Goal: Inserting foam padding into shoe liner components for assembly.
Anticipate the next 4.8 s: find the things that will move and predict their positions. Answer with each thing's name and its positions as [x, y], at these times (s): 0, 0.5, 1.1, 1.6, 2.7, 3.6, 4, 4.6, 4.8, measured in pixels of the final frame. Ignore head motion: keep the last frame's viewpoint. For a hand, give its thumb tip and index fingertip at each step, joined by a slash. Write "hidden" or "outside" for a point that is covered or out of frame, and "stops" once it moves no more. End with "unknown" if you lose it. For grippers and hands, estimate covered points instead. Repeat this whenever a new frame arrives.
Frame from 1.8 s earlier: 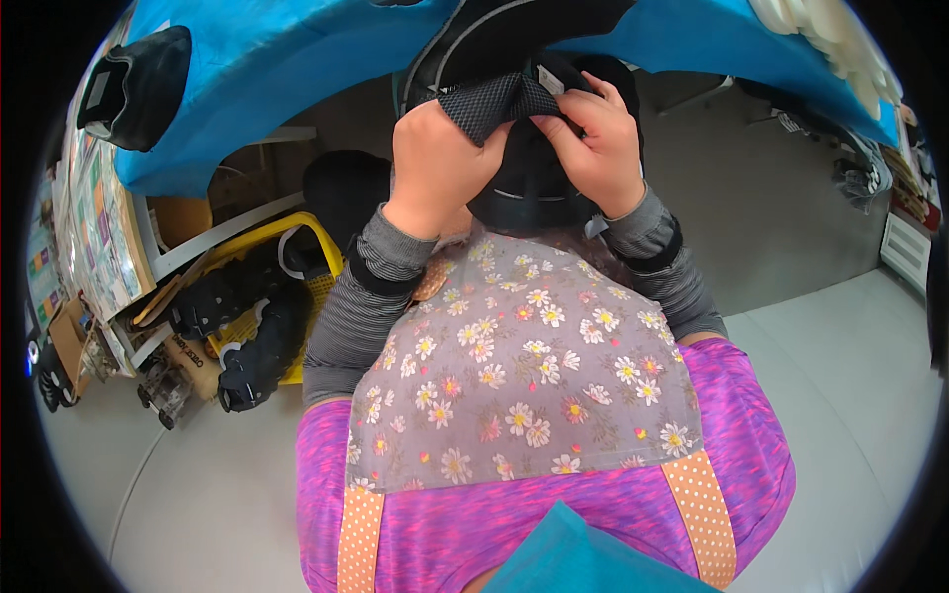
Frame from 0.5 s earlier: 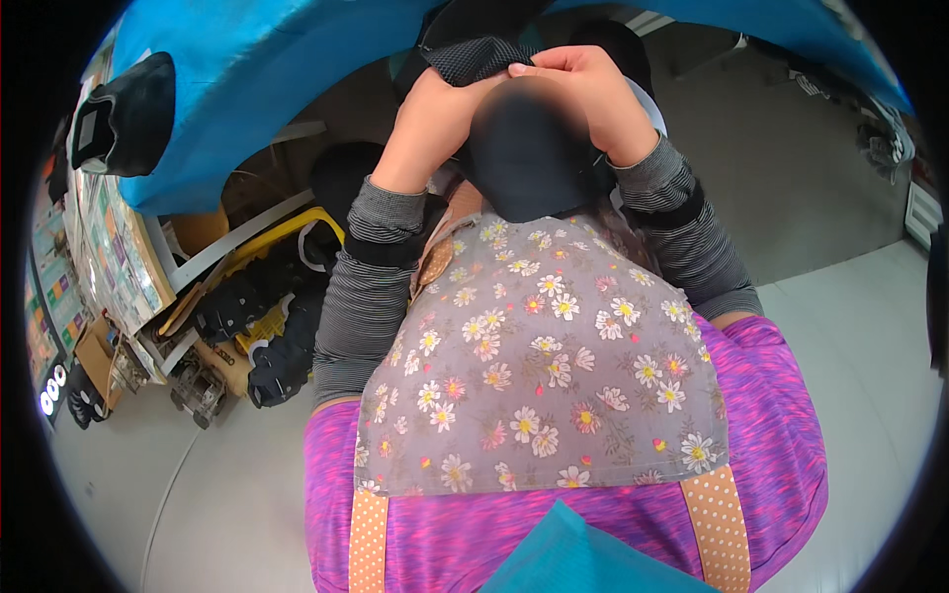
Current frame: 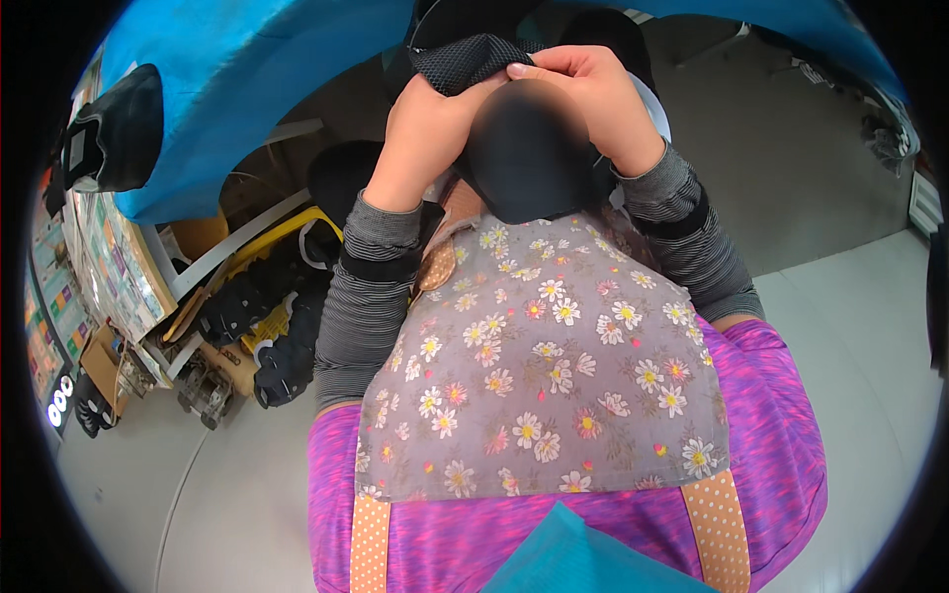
black shoe liner with mesh tongue: [519, 111] [518, 116] [517, 114] [524, 115] [527, 116] [539, 118] [531, 121] stops
left hand: [497, 79]/[497, 59] [497, 88]/[499, 61] [500, 82]/[504, 63] [511, 71]/[510, 58] [521, 73]/[513, 58] [529, 62]/[508, 57] [529, 62]/[521, 56] [528, 56]/[526, 69] [514, 82]/[511, 66]
right hand: [510, 70]/[505, 75] [519, 80]/[515, 72] [512, 70]/[506, 75] [519, 58]/[514, 60] [535, 56]/[527, 55] [552, 47]/[537, 48] [543, 51]/[531, 49] [531, 60]/[520, 59] [534, 60]/[525, 58]

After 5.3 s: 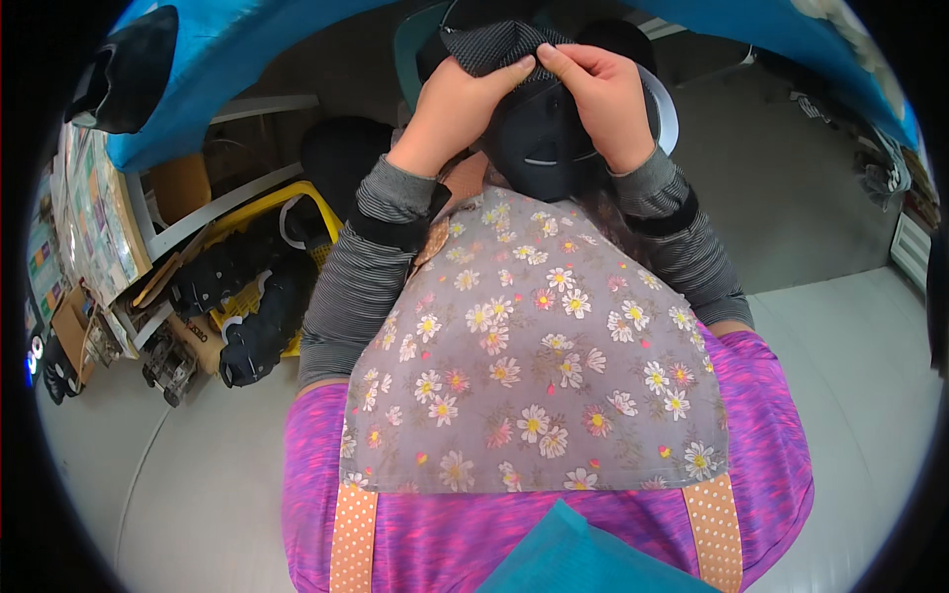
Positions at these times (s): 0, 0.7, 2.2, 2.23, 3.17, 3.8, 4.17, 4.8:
black shoe liner with mesh tongue: [534, 104] [534, 113] [515, 104] [516, 103] [545, 85] [531, 77] [515, 79] [515, 93]
left hand: [525, 66]/[527, 48] [523, 69]/[526, 46] [426, 116]/[362, 109] [431, 118]/[366, 105] [532, 93]/[495, 97] [555, 11]/[501, 21] [515, 10]/[480, 23] [529, 7]/[498, 24]
right hand: [542, 52]/[534, 50] [540, 56]/[538, 50] [519, 54]/[526, 62] [520, 57]/[526, 63] [568, 143]/[546, 90] [589, 98]/[564, 63] [579, 86]/[545, 67] [581, 106]/[538, 87]

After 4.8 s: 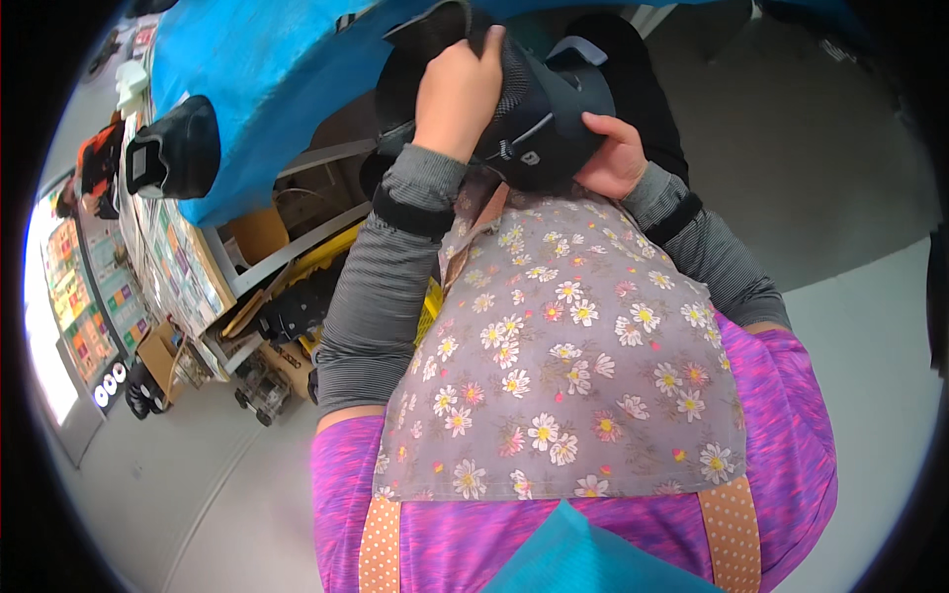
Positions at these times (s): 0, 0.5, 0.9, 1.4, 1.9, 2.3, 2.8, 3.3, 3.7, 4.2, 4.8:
left hand: [501, 28]/[487, 50] [490, 30]/[471, 46] [486, 29]/[465, 56] [481, 36]/[461, 50] [481, 29]/[466, 51] [479, 28]/[457, 48] [472, 31]/[455, 57] [470, 54]/[450, 56] [455, 38]/[440, 76] [453, 59]/[433, 82] [467, 40]/[476, 54]
right hand: [584, 109]/[542, 100] [566, 122]/[539, 100] [565, 130]/[541, 109] [565, 115]/[542, 98] [566, 122]/[539, 100] [566, 118]/[539, 101] [564, 125]/[539, 105] [555, 134]/[533, 115] [558, 125]/[535, 103] [550, 130]/[525, 109] [580, 113]/[550, 94]

